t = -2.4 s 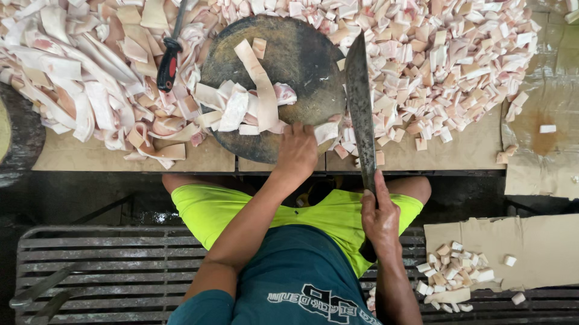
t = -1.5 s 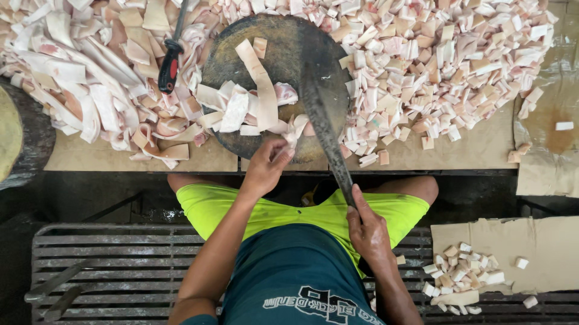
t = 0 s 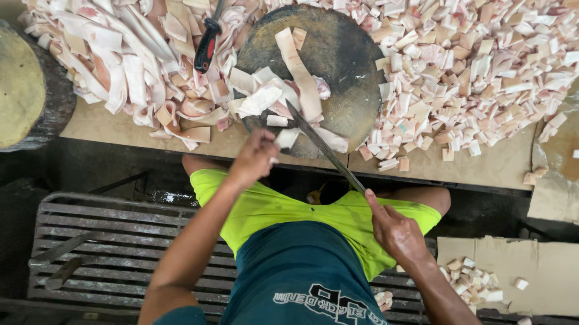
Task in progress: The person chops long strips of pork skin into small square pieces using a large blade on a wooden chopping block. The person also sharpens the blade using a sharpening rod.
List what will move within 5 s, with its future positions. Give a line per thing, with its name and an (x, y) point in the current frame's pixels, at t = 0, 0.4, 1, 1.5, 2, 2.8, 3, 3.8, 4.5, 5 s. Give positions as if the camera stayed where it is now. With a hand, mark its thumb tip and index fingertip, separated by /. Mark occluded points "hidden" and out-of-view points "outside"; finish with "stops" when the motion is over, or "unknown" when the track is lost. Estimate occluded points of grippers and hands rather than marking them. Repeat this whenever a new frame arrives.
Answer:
large machete blade: (330, 155) (349, 152) (364, 158) (365, 149) (464, 108) (566, 136) (323, 163) (518, 173) (312, 165) (481, 110)
sharpening rod with red-black handle: (214, 20) (214, 20) (214, 20) (216, 9) (218, 25) (372, 181) (325, 106) (370, 191) (334, 122) (316, 161)
short white pork skin piece: (287, 138) (293, 148) hidden hidden hidden hidden hidden hidden hidden hidden
left hand: (276, 148)/(273, 140) (289, 164)/(283, 158) (286, 90)/(276, 78) (213, 32)/(195, 23) (211, 58)/(202, 62) (312, 211)/(306, 201) (279, 174)/(271, 166) (314, 219)/(312, 208) (287, 177)/(281, 175) (263, 209)/(261, 203)
right hand: (377, 221)/(369, 190) (372, 222)/(382, 205) (370, 213)/(375, 190) (362, 225)/(362, 215) (373, 210)/(381, 204) (417, 175)/(418, 175) (342, 220)/(348, 218) (403, 197)/(412, 196) (337, 228)/(344, 223) (427, 210)/(435, 206)

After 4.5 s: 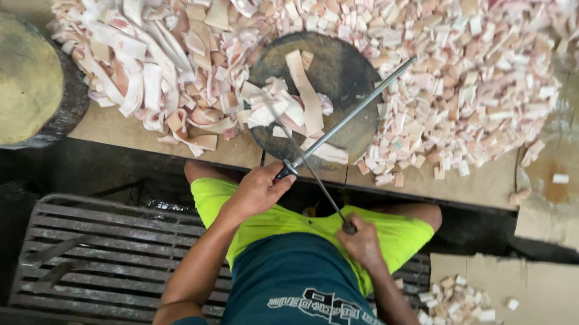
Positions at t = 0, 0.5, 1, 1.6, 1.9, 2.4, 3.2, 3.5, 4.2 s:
large machete blade: (312, 172) (463, 121) (312, 163) (550, 190) (324, 152) (369, 130) (385, 139) (387, 128) (403, 128)
sharpening rod with red-black handle: (335, 129) (319, 164) (369, 146) (395, 180) (263, 61) (241, 34) stops
pale pork skin strip: (327, 152) (327, 152) (327, 152) (327, 152) (327, 152) (327, 152) (347, 144) (342, 143) (340, 140)
left hand: (293, 179)/(286, 177) (270, 209)/(268, 204) (305, 192)/(297, 187) (304, 207)/(297, 198) (248, 91)/(235, 82) (313, 150)/(319, 127) (345, 141)/(344, 142) (327, 143)/(324, 143) (330, 138)/(327, 138)
right hand: (337, 230)/(342, 226) (419, 211)/(427, 207) (344, 223)/(349, 219) (438, 197)/(446, 194) (342, 227)/(346, 224) (366, 187)/(367, 178) (381, 188)/(396, 165) (389, 191)/(402, 170) (399, 199)/(414, 180)

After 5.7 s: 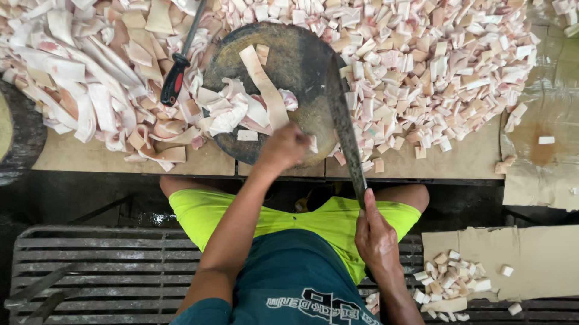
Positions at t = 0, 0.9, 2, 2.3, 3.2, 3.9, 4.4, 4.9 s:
large machete blade: (348, 144) (377, 131) (416, 104) (367, 121) (367, 125) (338, 135) (343, 134) (357, 118)
long tan pork skin strip: (268, 88) (300, 79) (312, 146) (316, 141) (312, 141) (311, 139) (313, 137) (315, 135)
left hand: (308, 136)/(298, 136) (294, 97)/(294, 85) (308, 161)/(293, 139) (312, 154)/(301, 137) (303, 164)/(295, 137) (299, 156)/(295, 137) (305, 153)/(299, 140) (311, 150)/(304, 137)
right hand: (363, 215)/(368, 191) (379, 187)/(389, 165) (385, 203)/(402, 189) (378, 203)/(389, 179) (377, 199)/(386, 178) (358, 193)/(358, 170) (364, 195)/(366, 171) (370, 196)/(379, 174)

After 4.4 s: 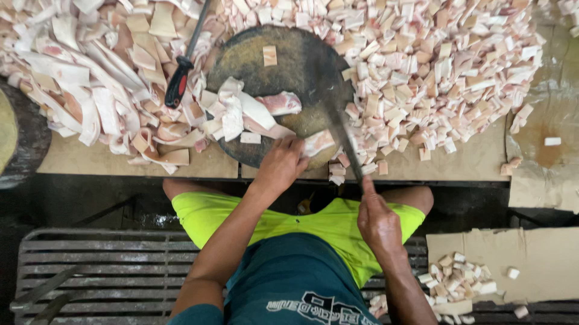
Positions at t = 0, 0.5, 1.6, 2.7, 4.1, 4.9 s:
large machete blade: (344, 140) (358, 125) (340, 137) (418, 114) (305, 106) (305, 106)
pink meaty pork skin strip: (280, 104) (280, 104) (280, 104) (282, 100) (227, 117) (184, 136)
left hand: (306, 158)/(300, 146) (313, 156)/(306, 143) (320, 155)/(313, 146) (276, 102)/(272, 98) (203, 121)/(199, 112) (169, 128)/(155, 112)
right hand: (365, 201)/(368, 177) (371, 201)/(380, 180) (359, 208)/(363, 185) (406, 176)/(424, 149) (418, 78)/(446, 56) (333, 146)/(353, 129)

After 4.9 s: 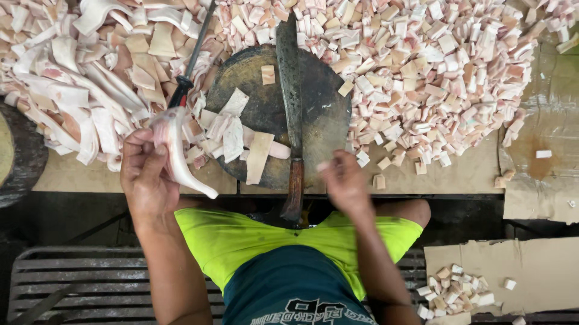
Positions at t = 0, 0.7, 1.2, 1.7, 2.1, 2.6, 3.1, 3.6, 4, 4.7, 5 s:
large machete blade: (294, 117) (336, 135) (339, 139) (373, 118) (348, 134) (343, 138) (338, 154) (326, 150) (343, 141) (361, 131) (326, 153)
pink meaty pork skin strip: (176, 153) (298, 159) (299, 159) (304, 157) (303, 157) (304, 159) (303, 162) (301, 162) (307, 161) stops
left hand: (162, 145)/(148, 130) (299, 169)/(305, 145) (278, 183)/(280, 158) (283, 176)/(290, 151) (284, 177)/(290, 151) (283, 183)/(283, 158) (277, 182)/(277, 169) (278, 182)/(278, 167) (286, 179)/(285, 167) (299, 179)/(296, 171) (300, 176)/(298, 168)
right hand: (325, 157)/(344, 140) (343, 189)/(347, 180) (349, 194)/(352, 187) (374, 204)/(387, 190) (372, 212)/(377, 190) (367, 209)/(373, 188) (360, 214)/(361, 192) (357, 217)/(357, 194) (361, 213)/(367, 193) (372, 214)/(382, 197) (358, 214)/(359, 191)

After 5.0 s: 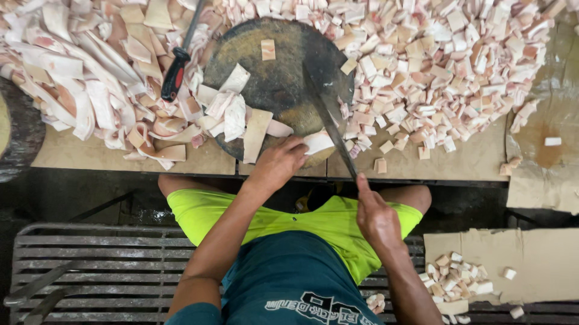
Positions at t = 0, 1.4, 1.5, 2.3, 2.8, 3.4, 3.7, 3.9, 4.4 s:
large machete blade: (333, 135) (342, 142) (331, 150) (374, 145) (371, 126) (380, 112) (342, 134) (376, 113) (335, 137)
short tan pork skin strip: (256, 135) (256, 135) (256, 135) (287, 125) (330, 147) (327, 139) stops
left hand: (306, 158)/(304, 150) (305, 157)/(303, 145) (288, 153)/(278, 137) (290, 137)/(273, 117) (320, 159)/(311, 133) (320, 155)/(314, 142) (313, 156)/(312, 145) stops
right hand: (365, 197)/(366, 173) (360, 212)/(367, 187) (359, 218)/(364, 193) (377, 197)/(386, 175) (378, 199)/(391, 177) (380, 203)/(393, 183) (370, 200)/(371, 176) (374, 200)/(382, 180) (359, 205)/(364, 182)

